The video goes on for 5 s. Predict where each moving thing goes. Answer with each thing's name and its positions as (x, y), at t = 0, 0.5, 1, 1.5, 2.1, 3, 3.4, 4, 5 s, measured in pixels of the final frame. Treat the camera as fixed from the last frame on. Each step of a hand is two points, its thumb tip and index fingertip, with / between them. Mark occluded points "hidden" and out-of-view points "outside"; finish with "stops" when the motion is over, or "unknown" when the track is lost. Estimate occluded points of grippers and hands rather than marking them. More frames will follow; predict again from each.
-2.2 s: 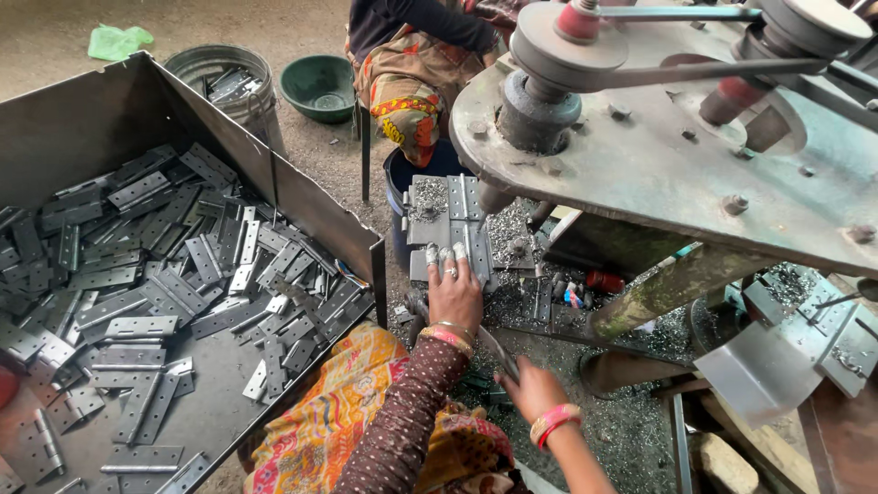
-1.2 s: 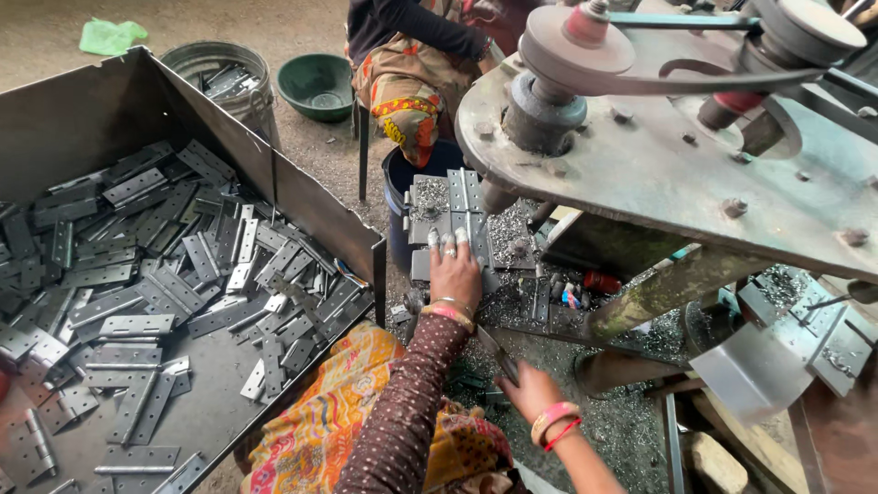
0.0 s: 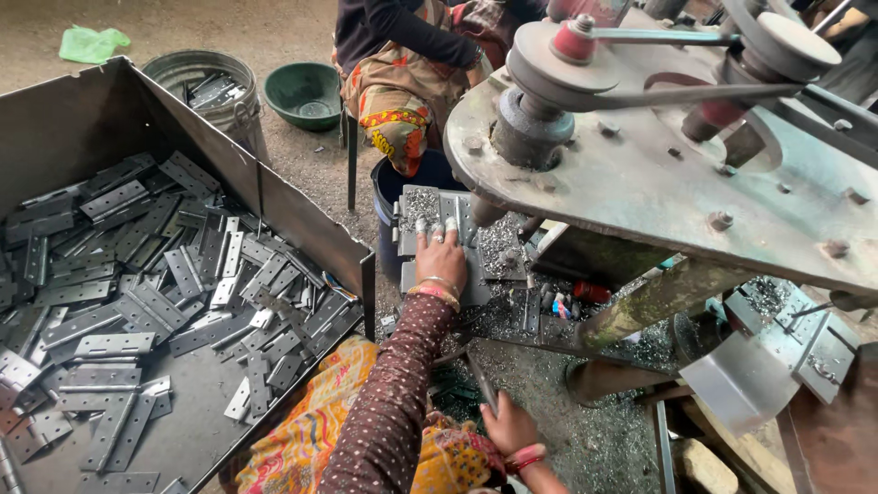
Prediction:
metal drill press lever: (481, 380) (496, 359) (497, 358) (500, 360) (491, 357) (486, 384) (484, 377) (493, 370) (531, 350)
steel hinge: (457, 220) (473, 278) (461, 263) (464, 255) (464, 258) (458, 250) (460, 233) (460, 218) (463, 220)
steel hinge: (118, 432) (118, 432) (118, 432) (118, 432) (118, 432) (118, 432) (118, 432) (118, 432) (100, 444)
left hand: (459, 257)/(456, 257) (463, 313)/(462, 292) (477, 290)/(479, 269) (466, 292)/(457, 273) (464, 290)/(459, 278) (461, 279)/(458, 280) (462, 275)/(456, 270) (464, 262)/(461, 257) (160, 392)/(146, 387)
right hand: (485, 402)/(499, 400) (500, 367)/(514, 360) (500, 373)/(513, 367) (501, 375)/(515, 367) (496, 381)/(510, 370) (486, 404)/(502, 402) (485, 403)/(498, 403) (492, 395)/(507, 392) (525, 376)/(546, 373)

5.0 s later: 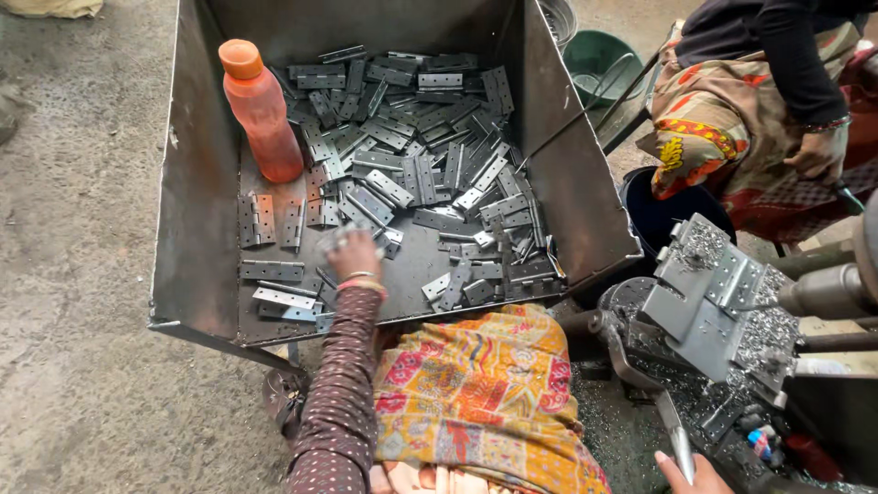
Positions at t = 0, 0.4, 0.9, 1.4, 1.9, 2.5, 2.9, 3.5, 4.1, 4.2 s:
metal drill press lever: (675, 432) (678, 424) (651, 418) (639, 416) (635, 418) (633, 418) (630, 416) (645, 417) stops
steel hinge: (734, 281) (734, 281) (734, 281) (734, 281) (746, 262) (754, 242) hidden hidden hidden hidden
steel hinge: (351, 247) (386, 249) (708, 309) (718, 313) (725, 308) (733, 282) (735, 281) (716, 318) (712, 312) (685, 303)
left hand: (378, 236)/(372, 226) (387, 261)/(376, 239) (673, 325)/(664, 288) (679, 335)/(681, 314) (685, 330)/(678, 318) (692, 314)/(686, 304) (686, 316)/(683, 310) (676, 349)/(672, 340) (706, 345)/(710, 335) (685, 337)/(692, 319)
right hand: (652, 449)/(673, 464) (655, 441)/(672, 456) (636, 437)/(656, 449) (624, 439)/(640, 451) (618, 445)/(636, 451) (615, 443)/(631, 454) (614, 442)/(631, 453) (632, 438)/(650, 453) stops

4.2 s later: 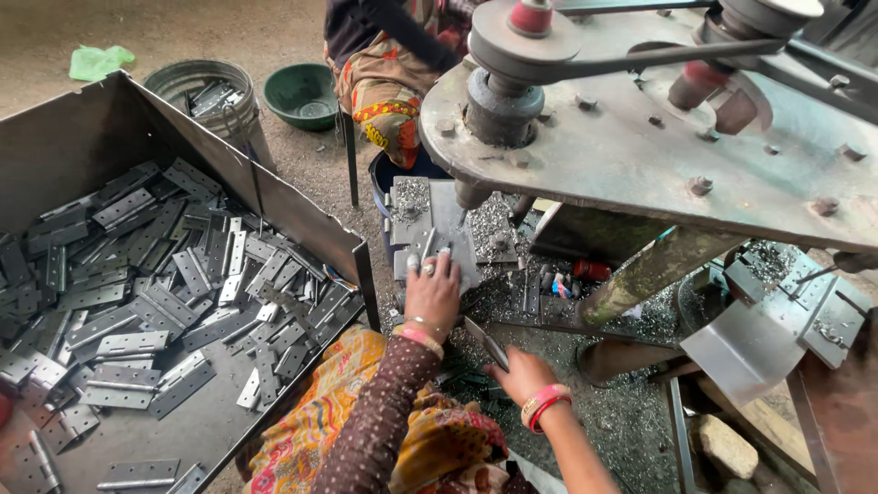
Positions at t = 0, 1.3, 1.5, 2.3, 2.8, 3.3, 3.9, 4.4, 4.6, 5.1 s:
metal drill press lever: (487, 343) (483, 357) (491, 349) (485, 362) (488, 365) (529, 331) (527, 336) (504, 342) (502, 345) (497, 342)
steel hinge: (428, 251) (453, 237) (454, 237) (448, 220) (449, 209) (458, 208) stops
steel hinge: (121, 387) (121, 387) (121, 387) (121, 387) (121, 387) (121, 387) (111, 393) (390, 257) (444, 265) (466, 250)
left hand: (451, 273)/(447, 257) (454, 271)/(450, 254) (456, 264)/(451, 252) (453, 256)/(449, 253) (457, 252)/(454, 247) (260, 326)/(229, 315) (139, 389)/(122, 386) (403, 298)/(402, 277) (466, 291)/(452, 264) (472, 269)/(460, 245)
right hand: (487, 367)/(509, 365) (483, 384)/(497, 383) (493, 379)/(510, 375) (486, 387)/(503, 385) (489, 386)/(505, 387) (526, 362)/(541, 352) (524, 359)/(543, 356) (504, 366)/(526, 365) stops

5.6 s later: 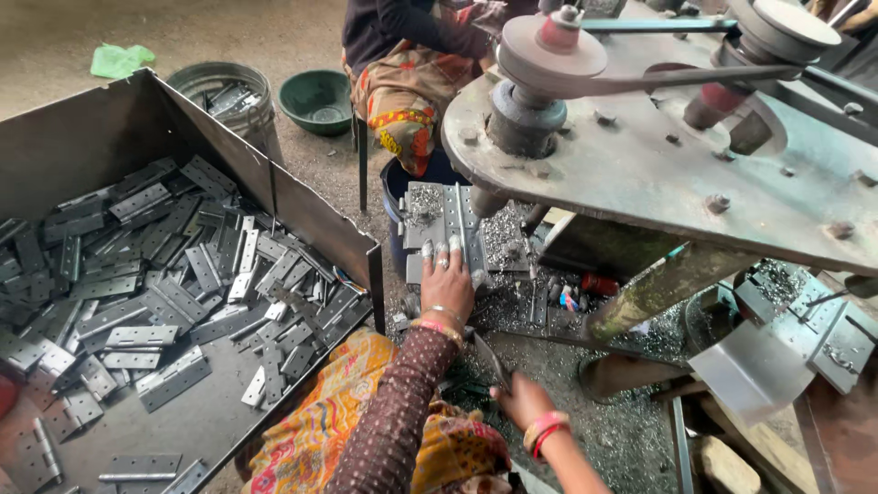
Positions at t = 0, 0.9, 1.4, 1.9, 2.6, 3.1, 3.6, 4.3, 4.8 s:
steel hinge: (464, 250) (460, 215) (456, 223) (456, 220) (455, 213) (458, 211) (476, 270) (445, 252) (461, 244)
left hand: (471, 267)/(459, 255) (461, 257)/(457, 254) (458, 258)/(452, 249) (460, 251)/(452, 242) (458, 244)/(455, 245) (457, 246)/(453, 247) (465, 298)/(461, 282) (455, 279)/(446, 252) (459, 272)/(454, 251)
right hand: (493, 385)/(509, 383) (489, 382)/(505, 381) (488, 382)/(505, 380) (492, 374)/(512, 372) (487, 385)/(505, 380) (486, 390)/(501, 391) (490, 365)/(514, 363) (490, 370)/(514, 367) (487, 382)/(503, 384)

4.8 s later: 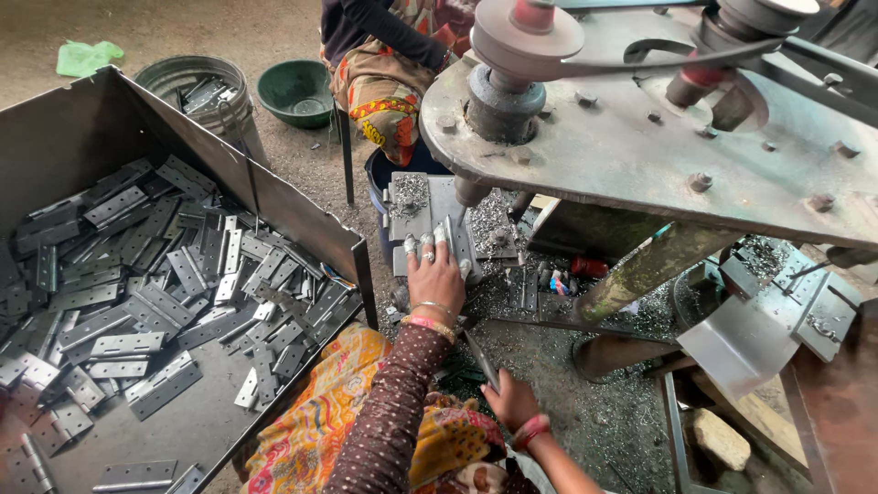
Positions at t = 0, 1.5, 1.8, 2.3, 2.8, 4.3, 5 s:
metal drill press lever: (481, 361) (485, 359) (495, 362) (533, 329) (526, 321) (489, 342) (483, 361)
steel hinge: (451, 240) (445, 205) (447, 204) (447, 204) (447, 204) (447, 204) (444, 185)
steel hinge: (163, 384) (163, 384) (163, 384) (163, 384) (179, 381) (456, 246) (450, 231)
left hand: (451, 268)/(445, 247) (452, 248)/(450, 248) (438, 268)/(438, 254) (202, 367)/(188, 356) (235, 380)/(220, 341) (459, 274)/(453, 256) (458, 254)/(451, 243)
right hand: (482, 377)/(498, 377) (486, 379)/(503, 377) (489, 383)/(503, 379) (530, 352)/(547, 333) (528, 343)/(543, 332) (490, 364)/(506, 349) (485, 382)/(500, 377)

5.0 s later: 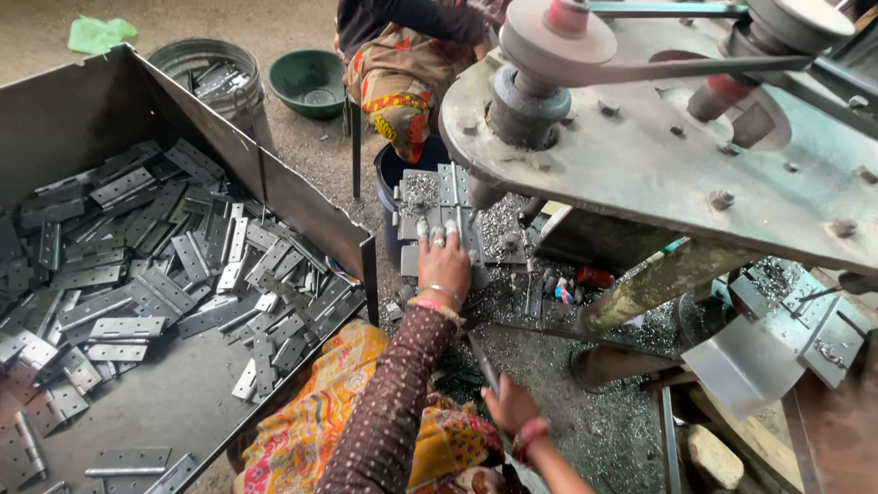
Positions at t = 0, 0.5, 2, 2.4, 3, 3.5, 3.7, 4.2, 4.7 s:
metal drill press lever: (484, 364) (486, 369) (494, 345) (497, 350) (488, 361) (488, 365) (493, 352) (495, 351) (512, 353)
steel hinge: (460, 232) (456, 227) (445, 245) (467, 260) (463, 241) (460, 232) (458, 227) (458, 213) (453, 204)
left hand: (464, 255)/(457, 243) (459, 255)/(454, 253) (475, 271)/(476, 247) (467, 288)/(458, 265) (468, 268)/(461, 255) (464, 262)/(459, 247) (463, 259)/(458, 252) (461, 259)/(457, 255) (400, 268)/(397, 250)
right hand: (486, 385)/(501, 381) (487, 389)/(503, 387) (492, 373)/(514, 368) (495, 372)/(516, 365) (487, 385)/(502, 382) (485, 393)/(502, 390) (493, 383)/(510, 379) (494, 381)/(514, 377) (507, 374)/(524, 373)

